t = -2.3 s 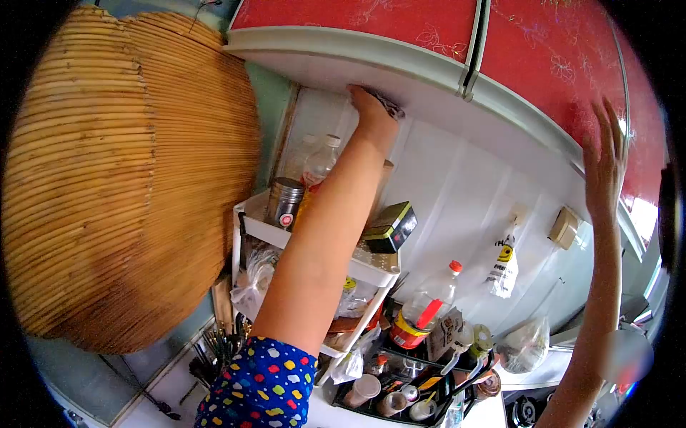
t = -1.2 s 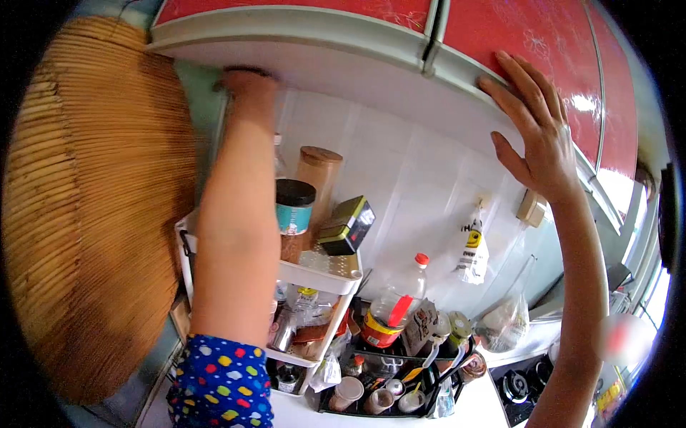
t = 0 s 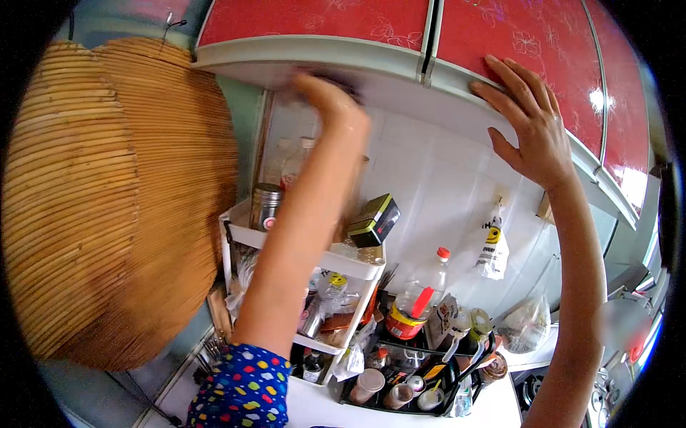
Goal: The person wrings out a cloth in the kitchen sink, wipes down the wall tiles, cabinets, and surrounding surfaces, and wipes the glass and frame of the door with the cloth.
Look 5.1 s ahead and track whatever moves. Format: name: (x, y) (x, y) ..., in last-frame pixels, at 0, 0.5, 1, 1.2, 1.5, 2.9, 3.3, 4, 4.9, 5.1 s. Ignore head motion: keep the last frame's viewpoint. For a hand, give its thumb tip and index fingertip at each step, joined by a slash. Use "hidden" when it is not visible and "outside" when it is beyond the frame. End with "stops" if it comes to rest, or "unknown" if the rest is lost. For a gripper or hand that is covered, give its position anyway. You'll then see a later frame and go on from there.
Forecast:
grey-purple cloth: (334, 83) (249, 74) (488, 136) (445, 124) (476, 139) (520, 162) (567, 183) (581, 271) (589, 202) (560, 186)
left hand: (286, 69)/(306, 65) (264, 36)/(275, 57) (477, 77)/(479, 91) (443, 84)/(431, 85) (510, 141)/(484, 122) (521, 163)/(521, 149) (572, 176)/(569, 165) (559, 276)/(574, 261) (546, 145)/(556, 108) (545, 143)/(557, 109)
right hand: (505, 123)/(479, 84) (508, 130)/(481, 83) (562, 199)/(549, 167) (573, 297)/(564, 285) (605, 337)/(604, 323) (606, 222)/(627, 198) (604, 223)/(628, 198) (588, 285)/(579, 263) (606, 205)/(601, 184) (575, 185)/(571, 171)

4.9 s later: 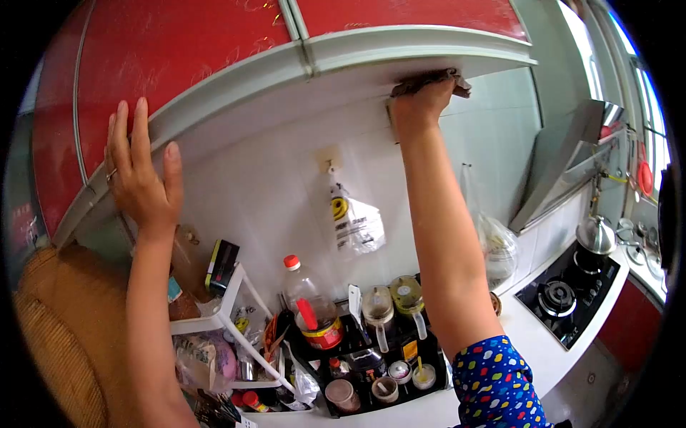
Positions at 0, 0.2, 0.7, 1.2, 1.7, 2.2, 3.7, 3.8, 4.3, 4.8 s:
grey-purple cloth: (431, 82) (383, 95) (356, 118) (388, 176) (258, 177) (227, 174) (262, 214) (281, 219) (291, 217) (272, 202)
left hand: (169, 142)/(145, 100) (167, 142)/(145, 101) (168, 146)/(145, 108) (165, 146)/(145, 111) (143, 156)/(137, 115) (75, 174)/(67, 147) (83, 171)/(72, 144) (83, 171)/(73, 144) (98, 224)/(90, 211) (237, 274)/(214, 252)
right hand: (457, 65)/(436, 47) (399, 78)/(389, 68) (346, 138)/(351, 112) (391, 195)/(374, 180) (272, 190)/(249, 181) (237, 190)/(217, 177) (275, 223)/(258, 220) (290, 228)/(275, 225) (299, 217)/(286, 216) (280, 199)/(268, 192)

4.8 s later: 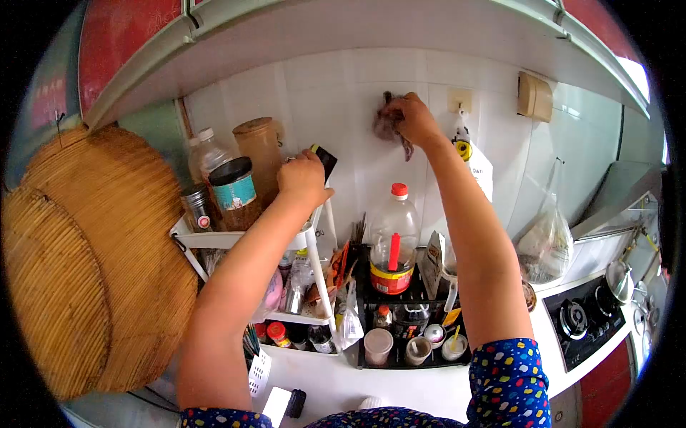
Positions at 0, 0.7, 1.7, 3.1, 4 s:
grey-purple cloth: (390, 123) (413, 302) outside hidden hidden
black tin with green lid: (319, 166) (434, 246) (522, 404) hidden hidden
left hand: (328, 190)/(305, 159) (401, 276)/(421, 221) (526, 409)/(529, 375) unknown
right hand: (400, 122)/(389, 110) (431, 271)/(432, 226) (523, 415)/(517, 384) unknown

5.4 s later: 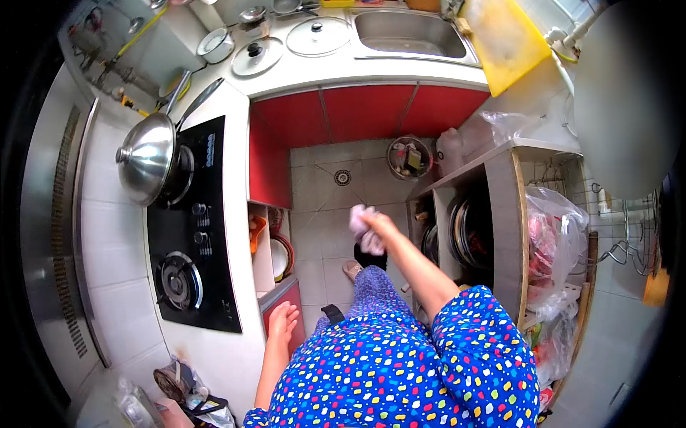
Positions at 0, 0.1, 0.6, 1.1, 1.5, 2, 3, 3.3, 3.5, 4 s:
grey-purple cloth: (366, 229) (333, 257) (273, 391) outside outside outside (280, 399) outside outside (246, 372)
left hand: (286, 302)/(287, 301) (291, 302)/(290, 299) (272, 399)/(270, 391) outside outside outside outside outside outside outside
right hand: (361, 213)/(360, 218) (329, 245)/(328, 247) (263, 389)/(266, 384) outside outside outside (276, 402)/(275, 393) outside outside (238, 370)/(240, 366)

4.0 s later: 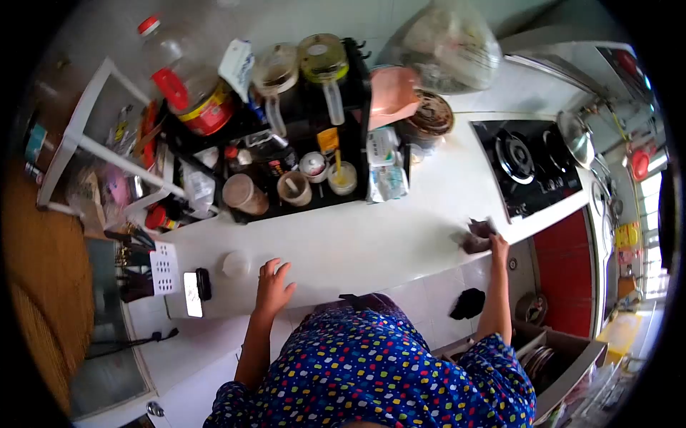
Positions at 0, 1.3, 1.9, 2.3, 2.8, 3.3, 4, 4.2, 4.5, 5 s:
grey-purple cloth: (478, 236) (67, 148) hidden hidden hidden hidden (84, 44) (101, 37) hidden hidden
left hand: (292, 285)/(288, 265) (60, 162)/(62, 138) unknown
right hand: (492, 230)/(490, 231) (63, 222)/(45, 155) unknown

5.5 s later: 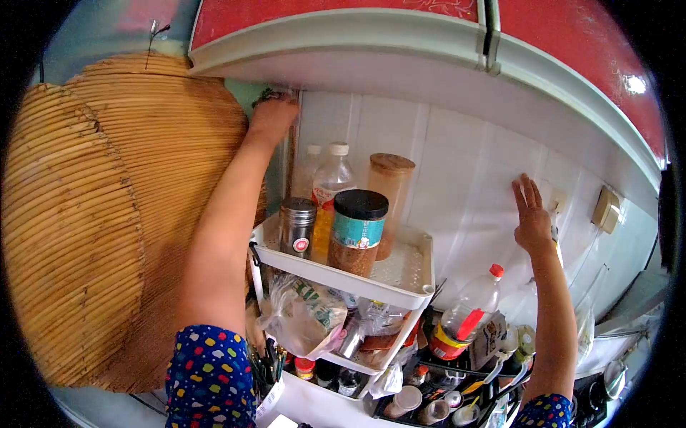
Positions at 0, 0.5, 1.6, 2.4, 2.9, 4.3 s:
grey-purple cloth: (270, 98) (276, 117) (344, 110) (312, 105) (314, 107) (322, 115)
left hand: (286, 114)/(288, 108) (287, 132)/(289, 124) (337, 128)/(353, 102) (307, 105)/(308, 96) (306, 109)/(305, 96) (332, 109)/(326, 101)
right hand: (529, 224)/(516, 181) (529, 224)/(516, 180) (517, 229)/(514, 179) stops

